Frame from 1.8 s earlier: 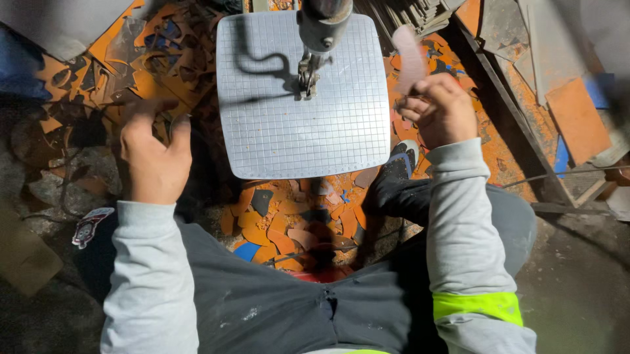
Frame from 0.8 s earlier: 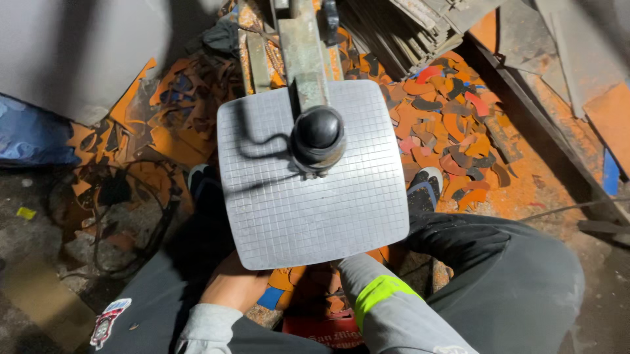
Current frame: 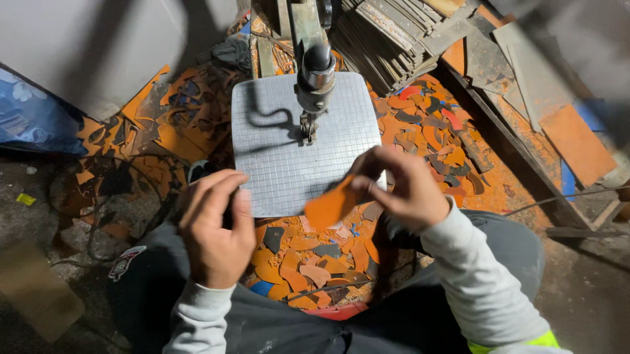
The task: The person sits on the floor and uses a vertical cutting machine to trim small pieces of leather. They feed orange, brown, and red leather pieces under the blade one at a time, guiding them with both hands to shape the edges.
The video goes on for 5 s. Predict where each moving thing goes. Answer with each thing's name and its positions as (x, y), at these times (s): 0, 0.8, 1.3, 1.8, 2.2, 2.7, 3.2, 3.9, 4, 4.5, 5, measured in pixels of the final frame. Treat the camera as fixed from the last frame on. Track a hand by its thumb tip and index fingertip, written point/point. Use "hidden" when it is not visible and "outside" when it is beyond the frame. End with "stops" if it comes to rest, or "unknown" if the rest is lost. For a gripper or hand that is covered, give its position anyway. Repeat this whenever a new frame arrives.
orange curved leather piece: (332, 206) (308, 168) (305, 168) (305, 168) (304, 166) (305, 164) (306, 161) (306, 158) (306, 157) (308, 155) (310, 153)
left hand: (243, 190)/(241, 178) (299, 198)/(291, 183) (298, 198)/(290, 183) (298, 197)/(291, 185) (298, 195)/(291, 183) (292, 196)/(291, 180) (283, 200)/(294, 177) (292, 199)/(299, 176) (290, 199)/(298, 175) (287, 202)/(299, 174) (294, 206)/(304, 173)
right hand: (362, 190)/(351, 172) (315, 191)/(327, 150) (313, 190)/(323, 148) (314, 190)/(323, 150) (313, 193)/(321, 151) (308, 193)/(322, 149) (308, 191)/(321, 143) (313, 190)/(313, 156) (310, 191)/(314, 157) (316, 184)/(317, 153) (319, 180)/(318, 151)

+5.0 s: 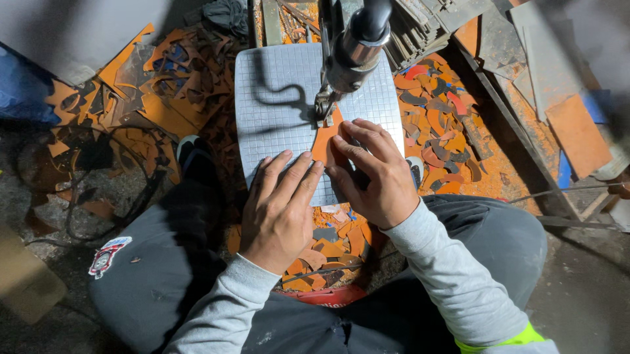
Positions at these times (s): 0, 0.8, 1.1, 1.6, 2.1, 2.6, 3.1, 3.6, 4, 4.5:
orange curved leather piece: (327, 139) (331, 133) (331, 130) (331, 127) (333, 123) (334, 120) (334, 117) (333, 113) (332, 109) (327, 105)
left hand: (305, 196)/(319, 161) (290, 183)/(308, 151) (292, 136)/(306, 104) (298, 135)/(298, 77) (300, 135)/(304, 91) (298, 131)/(304, 93) (295, 130)/(307, 97) (291, 132)/(304, 103) (290, 131)/(302, 101) (292, 129)/(299, 101)
right hand: (335, 169)/(336, 137) (347, 159)/(336, 137) (345, 159)/(335, 136) (346, 157)/(335, 136) (347, 153)/(335, 137) (349, 150)/(335, 132) (350, 146)/(337, 129) (351, 141)/(337, 124) (349, 136)/(338, 120) (351, 131)/(337, 116)

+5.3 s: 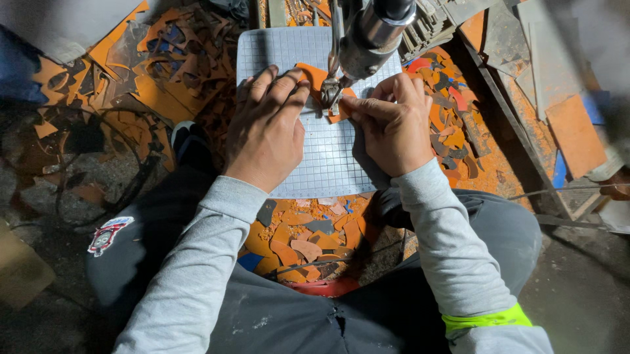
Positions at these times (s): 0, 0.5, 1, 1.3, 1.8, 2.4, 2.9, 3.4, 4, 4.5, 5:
orange curved leather piece: (324, 87) (320, 81) (320, 79) (319, 77) (316, 76) (314, 73) (373, 87) (448, 102) hidden hidden hidden
brown curved leather piece: hidden hidden hidden hidden hidden hidden hidden hidden hidden (275, 259) (379, 147)
left hand: (297, 115)/(303, 86) (296, 112)/(301, 82) (295, 113)/(300, 82) (294, 113)/(298, 81) (294, 112)/(296, 83) (293, 110)/(296, 80) (185, 108)/(179, 100) (197, 110)/(188, 95) (199, 112)/(185, 96) (198, 104)/(184, 92) (201, 102)/(190, 86)
right hand: (351, 114)/(346, 101) (352, 110)/(347, 95) (352, 106)/(349, 93) (353, 104)/(349, 92) (354, 101)/(351, 90) (354, 96)/(354, 91) (392, 97)/(396, 86) (454, 116)/(451, 116) (287, 205)/(288, 203) (292, 239)/(279, 235) (374, 184)/(372, 161)

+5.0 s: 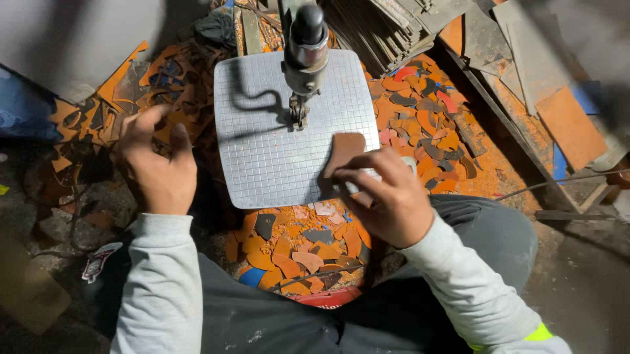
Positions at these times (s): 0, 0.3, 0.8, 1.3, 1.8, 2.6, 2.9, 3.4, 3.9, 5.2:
brown curved leather piece: (344, 155) (322, 148) (315, 152) (310, 152) (308, 150) (308, 148) (307, 148) (308, 145) (309, 143) (312, 137)
left hand: (179, 127)/(167, 114) (261, 164)/(257, 152) (301, 183)/(298, 169) (298, 181)/(295, 171) (297, 181)/(294, 171) (297, 177)/(294, 172) (298, 175)/(294, 172) (300, 176)/(296, 166) (294, 177)/(295, 166) (290, 187)/(299, 165)
right hand: (344, 191)/(336, 170) (349, 177)/(349, 149) (325, 172)/(328, 143) (322, 171)/(323, 141) (321, 171)/(321, 142) (319, 166)/(317, 141) (324, 165)/(321, 143) (317, 176)/(323, 147) stops

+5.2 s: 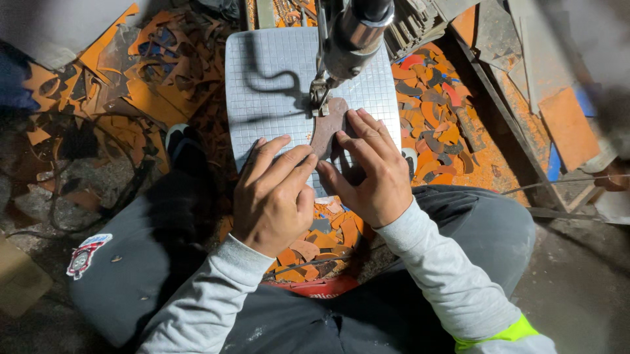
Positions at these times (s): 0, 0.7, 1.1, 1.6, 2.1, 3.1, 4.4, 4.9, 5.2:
brown curved leather piece: (327, 127) (327, 124) (327, 121) (326, 120) (325, 119) (325, 115) (325, 111) (324, 106) (323, 103)
left hand: (300, 180)/(312, 156) (300, 174)/(312, 151) (302, 181)/(315, 150) (304, 181)/(315, 147) (304, 181)/(316, 145) (296, 124)/(298, 74) (283, 124)/(297, 83) (287, 125)/(298, 97) (287, 123)/(296, 92)
right hand: (324, 166)/(340, 134) (326, 163)/(340, 129) (328, 159)/(341, 125) (329, 155)/(339, 121) (330, 153)/(339, 119) (331, 147)/(337, 112) (326, 139)/(329, 127) (334, 136)/(331, 118) (335, 133)/(332, 114)

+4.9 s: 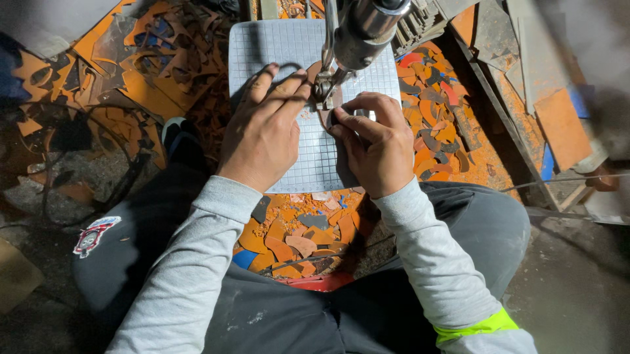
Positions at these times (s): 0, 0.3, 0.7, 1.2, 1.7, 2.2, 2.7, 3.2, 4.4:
brown curved leather piece: (330, 97) (329, 95) (326, 90) (318, 82) (315, 76) (314, 74) (312, 73) (309, 73) (345, 93)
left hand: (293, 116)/(304, 88) (292, 114)/(302, 84) (291, 114)/(299, 83) (290, 113)/(299, 82) (289, 111)/(296, 80) (289, 110)/(295, 81) (288, 113)/(293, 84) (286, 113)/(291, 85) (193, 101)/(187, 103)
right hand: (338, 127)/(336, 109) (339, 124)/(338, 105) (339, 121)/(339, 104) (338, 118)/(340, 101) (339, 115)/(340, 96) (339, 114)/(340, 94) (341, 110)/(343, 92) (340, 106)/(342, 86) (378, 120)/(370, 104)

